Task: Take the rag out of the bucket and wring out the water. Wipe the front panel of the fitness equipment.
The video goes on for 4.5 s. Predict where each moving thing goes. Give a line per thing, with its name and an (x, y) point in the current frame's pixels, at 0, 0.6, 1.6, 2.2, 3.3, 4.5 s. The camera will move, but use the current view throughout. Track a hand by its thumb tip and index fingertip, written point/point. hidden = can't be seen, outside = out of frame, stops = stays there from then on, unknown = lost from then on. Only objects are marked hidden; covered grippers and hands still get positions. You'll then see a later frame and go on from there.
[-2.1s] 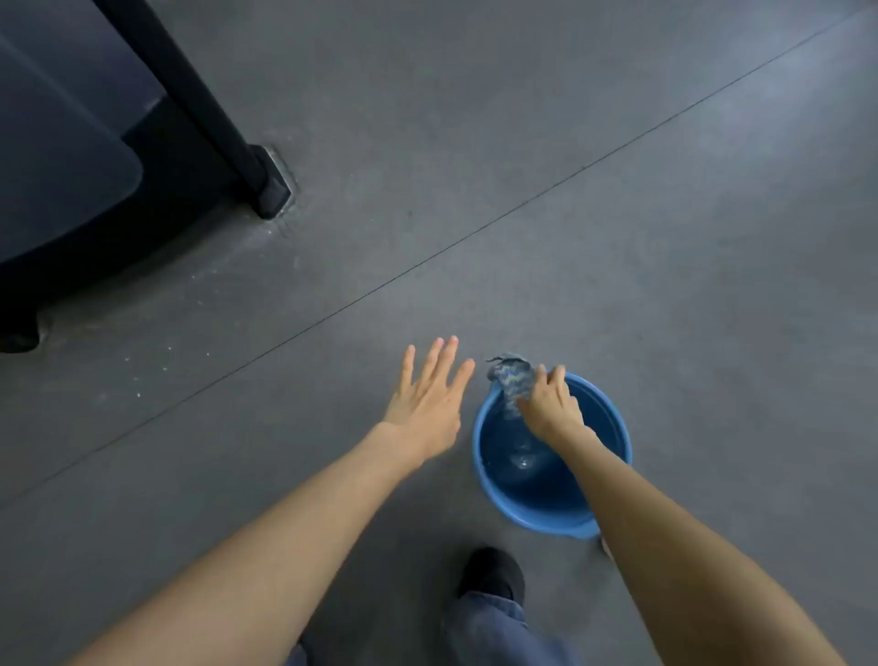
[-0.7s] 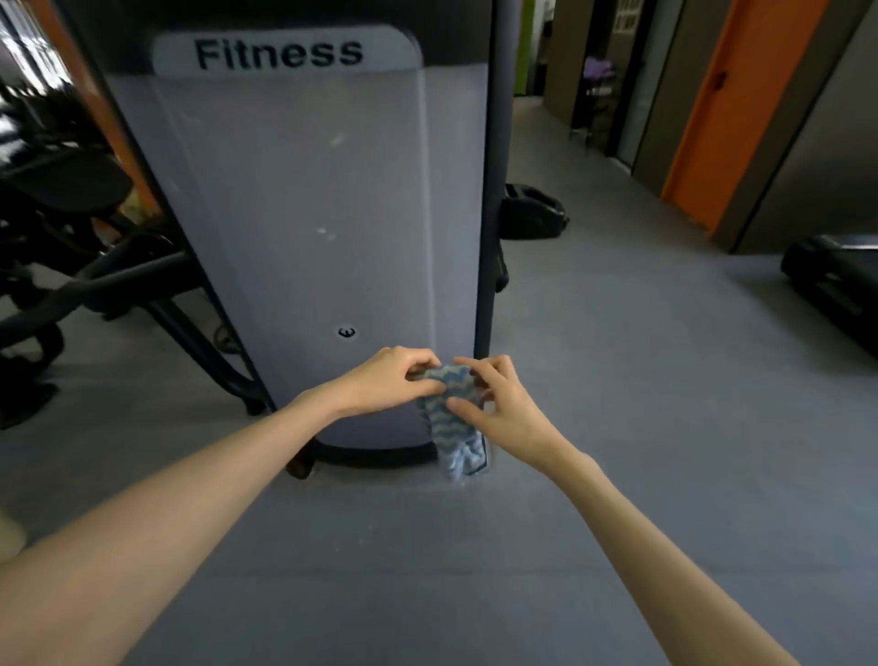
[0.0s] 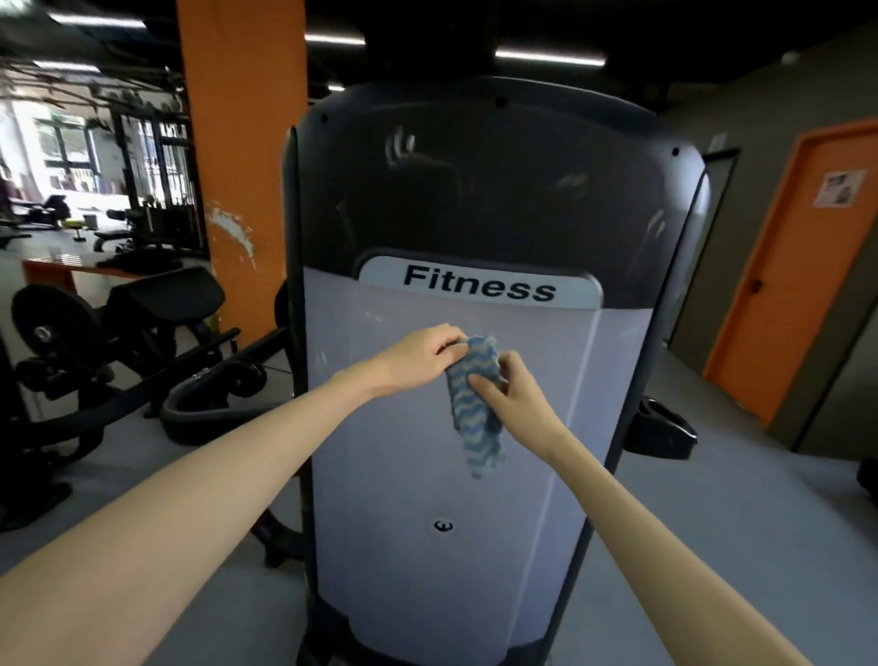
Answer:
blue patterned rag: (475, 402) (343, 279) (314, 302) (325, 287) (323, 337) (376, 288)
left hand: (467, 344)/(471, 354) (296, 301)/(296, 282) (270, 290)/(295, 273) (270, 305)/(293, 267) (287, 309)/(291, 266) (308, 327)/(296, 273)
right hand: (469, 376)/(477, 367) (370, 301)/(346, 272) (345, 329)/(312, 294) (354, 329)/(317, 273) (360, 363)/(318, 320) (392, 294)/(374, 270)

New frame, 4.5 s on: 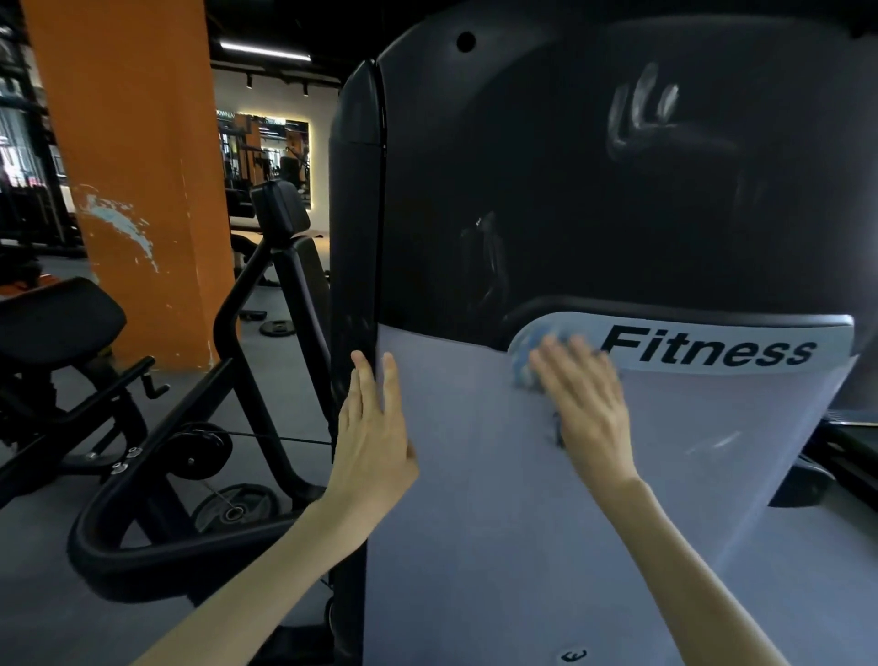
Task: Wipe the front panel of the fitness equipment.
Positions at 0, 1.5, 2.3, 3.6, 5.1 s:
blue patterned rag: (545, 368) (625, 341) (646, 365) (762, 351) (631, 449)
left hand: (399, 434)/(381, 346) (446, 460)/(461, 375) (575, 469)/(586, 376) (551, 467)/(538, 391) (533, 478)/(528, 398)
right hand: (569, 375)/(548, 339) (635, 371)/(665, 312) (669, 370)/(659, 341) (759, 409)/(790, 336) (662, 447)/(614, 441)

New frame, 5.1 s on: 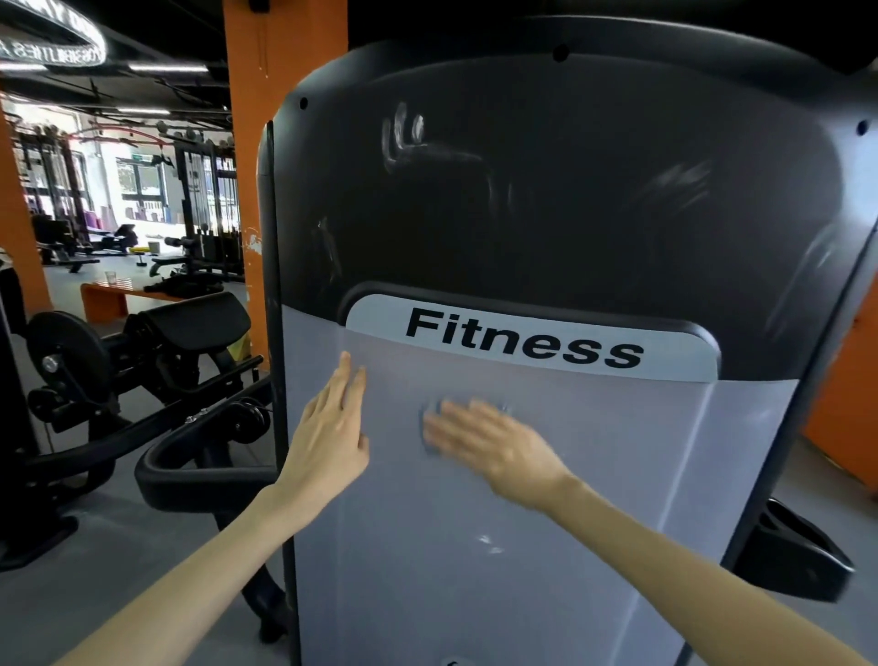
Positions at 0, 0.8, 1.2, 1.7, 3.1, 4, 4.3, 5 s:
blue patterned rag: (453, 428) (580, 372) (644, 351) (624, 356) (719, 511) (717, 508) (723, 464) (718, 396)
left hand: (354, 433)/(358, 366) (455, 444)/(493, 374) (459, 453)/(493, 385) (472, 458)/(494, 385) (553, 471)/(598, 393) (552, 455)/(597, 393) stops
right hand: (487, 434)/(436, 418) (603, 403)/(583, 346) (644, 426)/(665, 336) (617, 431)/(643, 337) (733, 518)/(766, 506) (698, 519)/(765, 489) (723, 470)/(773, 453) (702, 411)/(762, 379)

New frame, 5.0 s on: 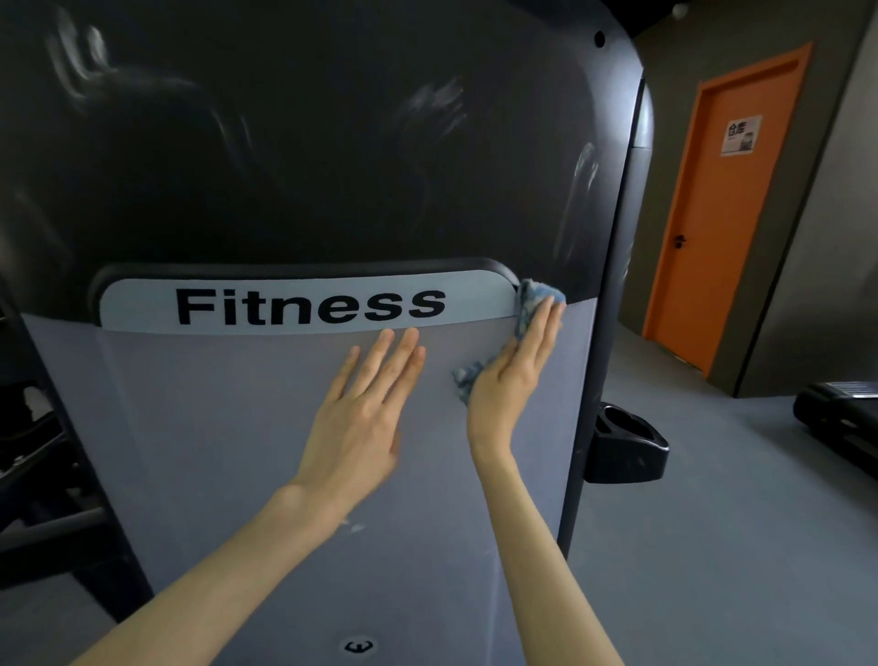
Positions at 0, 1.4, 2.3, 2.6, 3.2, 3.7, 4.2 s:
blue patterned rag: (524, 325) (422, 363) (335, 489) (305, 382) (282, 382) (216, 359) (137, 347)
left hand: (378, 425)/(412, 349) (304, 423)/(338, 345) (208, 448)/(210, 365) (192, 442)/(204, 359) (182, 439)/(203, 368) (111, 442)/(96, 358) (62, 418)/(28, 334)
right hand: (514, 343)/(555, 302) (429, 364)/(390, 354) (349, 485)/(312, 486) (343, 385)/(279, 364) (324, 383)/(263, 366) (269, 371)/(190, 338) (197, 359)/(107, 322)

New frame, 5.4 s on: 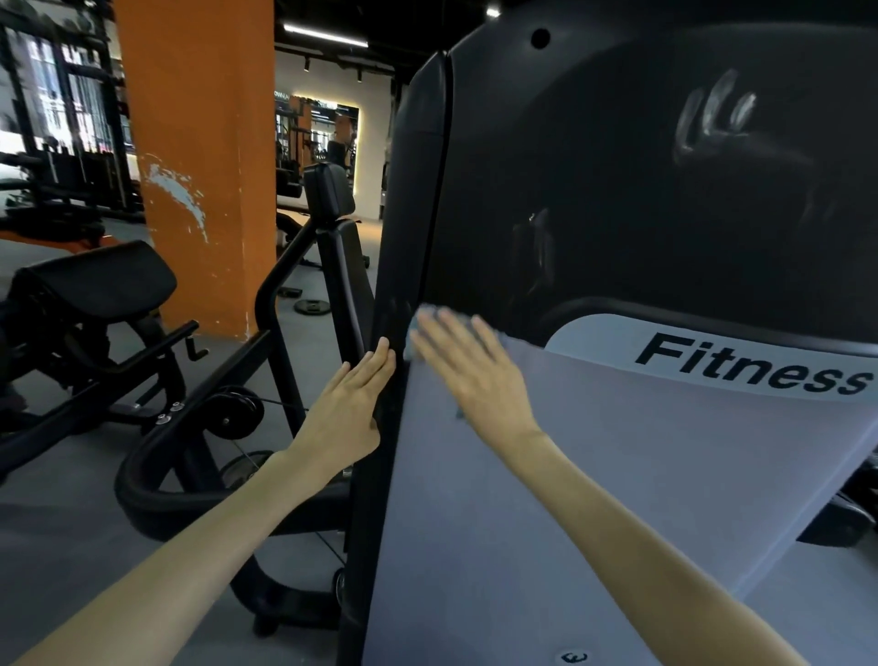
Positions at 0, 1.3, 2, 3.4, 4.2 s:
blue patterned rag: (442, 346) (437, 349) (529, 389) (466, 485) (448, 553)
left hand: (370, 412)/(386, 342) (378, 419)/(394, 344) (392, 420)/(391, 347) (393, 524)/(393, 454) (429, 589)/(381, 524)
right hand: (473, 377)/(422, 325) (463, 407)/(428, 326) (563, 430)/(516, 364) (486, 512)/(445, 480) (460, 566)/(432, 545)

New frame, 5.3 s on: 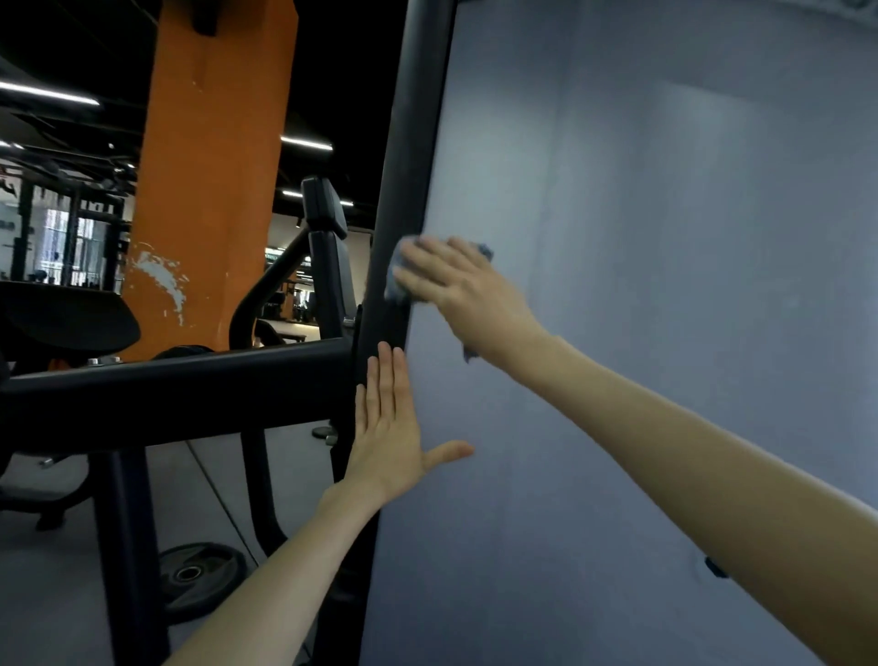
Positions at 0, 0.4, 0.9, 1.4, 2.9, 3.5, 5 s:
blue patterned rag: (429, 279) (473, 292) (580, 213) (660, 199) (605, 321) (511, 293) (455, 361)
left hand: (483, 444)/(395, 347) (481, 446)/(396, 346) (479, 437)/(388, 344) (598, 385)/(534, 267) (592, 398)/(547, 265) (394, 424)/(374, 344) (359, 465)/(382, 381)
right hand: (455, 337)/(407, 256) (488, 301)/(453, 278) (608, 278)/(597, 181) (661, 274)/(684, 162) (647, 341)/(596, 295) (546, 317)/(491, 281) (503, 444)/(447, 351)

